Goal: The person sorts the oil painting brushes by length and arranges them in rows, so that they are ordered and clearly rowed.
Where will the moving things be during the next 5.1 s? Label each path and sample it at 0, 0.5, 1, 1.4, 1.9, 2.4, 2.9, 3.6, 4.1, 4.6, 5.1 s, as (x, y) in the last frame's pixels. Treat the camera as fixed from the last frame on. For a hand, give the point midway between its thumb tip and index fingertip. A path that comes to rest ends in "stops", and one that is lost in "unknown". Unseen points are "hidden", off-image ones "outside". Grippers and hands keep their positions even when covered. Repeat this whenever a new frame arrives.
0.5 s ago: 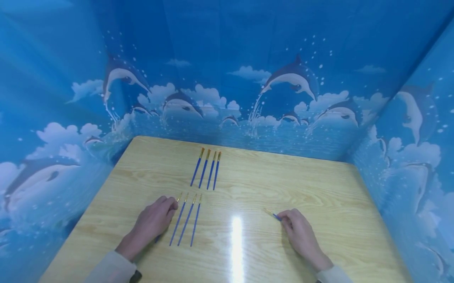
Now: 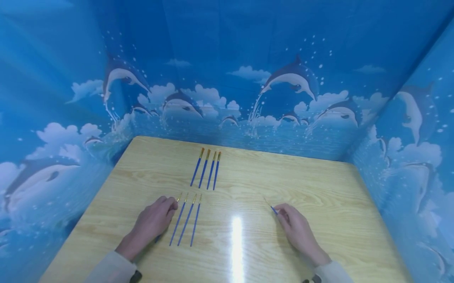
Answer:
thin blue paintbrush: (279, 217) (269, 218) (255, 217) (241, 216) (226, 216) (211, 220) (204, 222) stops
right hand: (276, 212) (265, 211) (251, 211) (238, 210) (223, 210) (208, 213) (200, 216) (199, 217) (201, 215) (213, 208) (240, 192)

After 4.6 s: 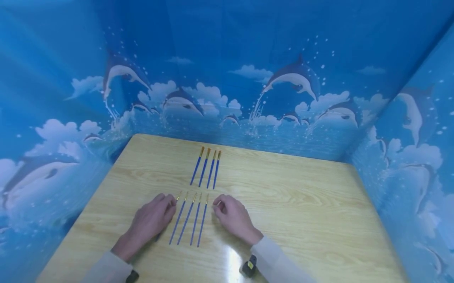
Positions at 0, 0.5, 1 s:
left hand: (174, 208) (169, 189) (173, 166)
right hand: (213, 207) (240, 192) (270, 173)

